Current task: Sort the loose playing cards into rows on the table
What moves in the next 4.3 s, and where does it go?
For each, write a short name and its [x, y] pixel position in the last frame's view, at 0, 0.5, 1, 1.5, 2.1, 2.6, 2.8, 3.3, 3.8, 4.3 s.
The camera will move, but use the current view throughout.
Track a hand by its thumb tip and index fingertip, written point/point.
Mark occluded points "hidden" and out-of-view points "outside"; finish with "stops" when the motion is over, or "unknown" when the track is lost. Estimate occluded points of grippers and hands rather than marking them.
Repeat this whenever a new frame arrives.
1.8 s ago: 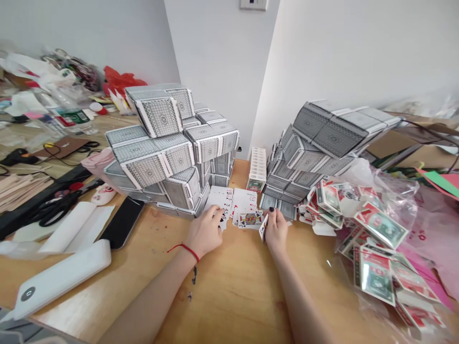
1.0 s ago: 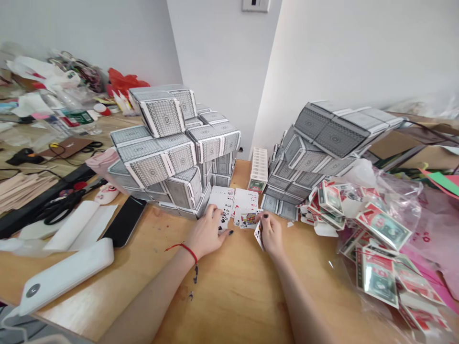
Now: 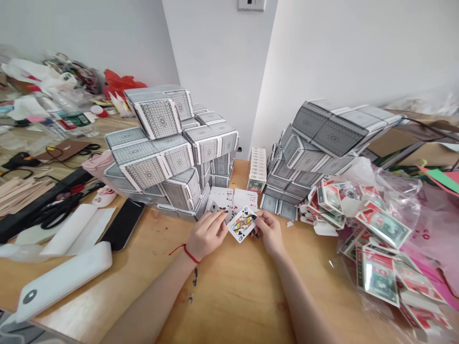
small bunch of playing cards: [242, 225] [237, 220] [240, 213] [248, 210] [259, 206] [262, 204] [266, 203] [257, 206] [262, 205] [243, 216]
six of spades card: [217, 211] [220, 207] [237, 208] hidden hidden hidden hidden hidden hidden hidden
black-suit number card: hidden hidden hidden [210, 222] [234, 222] [232, 232] [228, 234] [229, 219] [228, 218] [233, 216]
left hand: [221, 224]/[229, 215] [215, 219]/[224, 213] [235, 233]/[242, 232] [240, 238]/[248, 235] [237, 226]/[238, 213] [231, 223]/[228, 211] [228, 240]/[232, 215] [224, 227]/[227, 213] [218, 229]/[221, 206] [230, 225]/[232, 219]
right hand: [254, 216]/[255, 222] [251, 219]/[249, 219] [251, 221]/[245, 215] [254, 216]/[250, 217] [263, 212]/[260, 210] [266, 212]/[264, 212] [270, 210]/[270, 215] [260, 212]/[260, 214] [265, 210]/[267, 217] [249, 218]/[248, 220]

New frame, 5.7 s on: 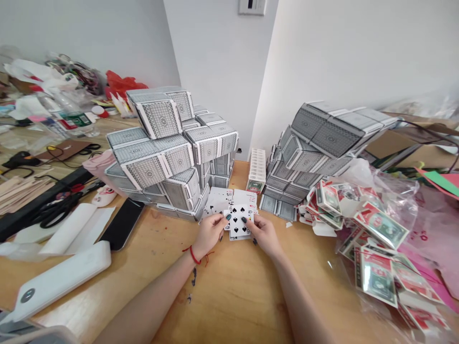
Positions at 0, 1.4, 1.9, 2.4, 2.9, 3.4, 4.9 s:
left hand: [230, 218]/[223, 231] [230, 219]/[226, 231] [228, 218]/[226, 229] [235, 222]/[234, 230] stops

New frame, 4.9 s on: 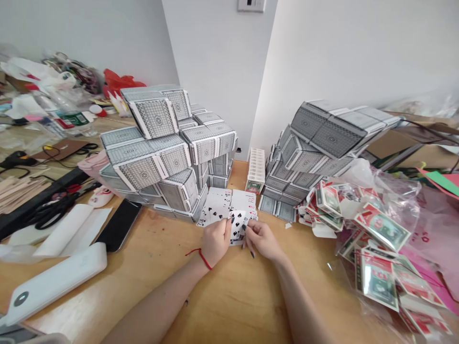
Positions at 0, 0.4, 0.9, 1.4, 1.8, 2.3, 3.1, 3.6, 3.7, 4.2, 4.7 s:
small bunch of playing cards: [239, 226] [242, 225] [242, 226] [242, 228] [247, 227] [237, 223] [234, 219] [237, 222] [238, 223] [231, 231] [228, 228]
left hand: [231, 223]/[230, 230] [240, 232]/[243, 222] [237, 228]/[239, 223] [238, 229]/[241, 220] [243, 237]/[248, 225] [231, 224]/[233, 218] [226, 219]/[227, 225] [229, 219]/[228, 228] [230, 220]/[229, 229] [239, 224]/[242, 221] [238, 222]/[240, 223]
right hand: [243, 228]/[246, 237] [242, 228]/[240, 234] [245, 223]/[240, 224] [246, 221]/[248, 234] [247, 223]/[248, 237] [241, 225]/[243, 239] [248, 220]/[244, 233] [243, 222]/[239, 230] [242, 222]/[239, 232] [235, 228]/[238, 240] [231, 232]/[234, 245]

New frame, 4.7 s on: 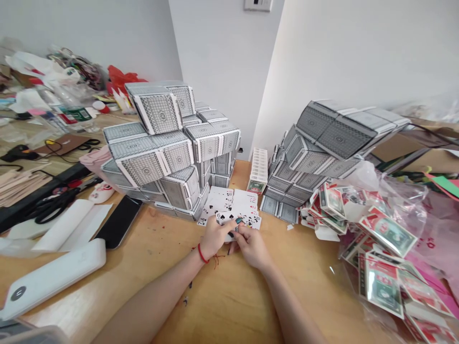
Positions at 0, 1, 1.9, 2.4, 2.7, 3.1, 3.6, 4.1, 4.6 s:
small bunch of playing cards: [229, 227] [239, 222] [240, 225] [240, 223] [239, 225] [239, 226] [239, 227] [240, 229] [242, 230]
left hand: [239, 222]/[241, 223] [233, 218]/[234, 205] [233, 218]/[235, 208] [233, 218]/[234, 206] [233, 217]/[235, 211] [233, 217]/[235, 209] [232, 217]/[235, 209] [232, 220]/[235, 215] [236, 220]/[240, 217]
right hand: [232, 231]/[235, 245] [247, 221]/[244, 212] [248, 221]/[246, 212] [249, 220]/[247, 208] [248, 221]/[245, 212] [248, 220]/[245, 209] [248, 220]/[244, 210] [249, 221]/[244, 215] [249, 222]/[248, 221]

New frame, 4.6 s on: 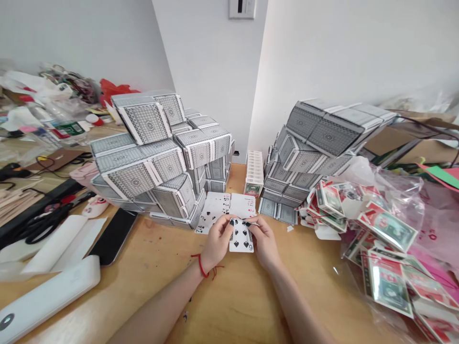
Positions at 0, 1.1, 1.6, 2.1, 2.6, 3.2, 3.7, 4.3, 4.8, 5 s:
right hand: [248, 227]/[247, 226] [245, 226]/[237, 225] [238, 232]/[233, 226] [236, 234]/[228, 229] [242, 226]/[238, 233] [246, 224]/[242, 219] [241, 229]/[237, 228] [244, 227]/[246, 230] [244, 225]/[241, 223] [244, 225]/[242, 223]

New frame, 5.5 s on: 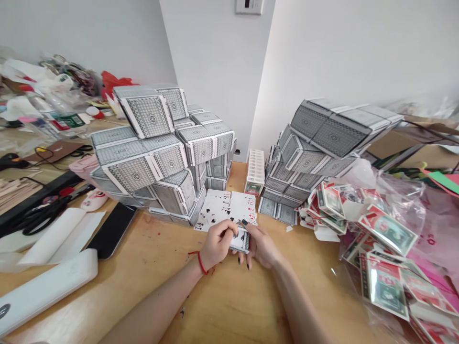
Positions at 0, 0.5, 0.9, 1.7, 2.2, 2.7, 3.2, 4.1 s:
small bunch of playing cards: [240, 238] [234, 233] [233, 233] [233, 236] [235, 228] stops
left hand: [233, 231]/[236, 237] [235, 228]/[239, 225] [238, 227]/[241, 225] [237, 223]/[241, 224] [232, 222]/[234, 213] [226, 223]/[233, 211] [232, 223]/[239, 217] [224, 224]/[227, 212]
right hand: [243, 225]/[234, 229] [241, 228]/[233, 230] [236, 231]/[230, 230] [234, 230]/[232, 240] [239, 225]/[243, 229] [242, 225]/[237, 223] [244, 225]/[239, 224] [247, 221]/[236, 221]

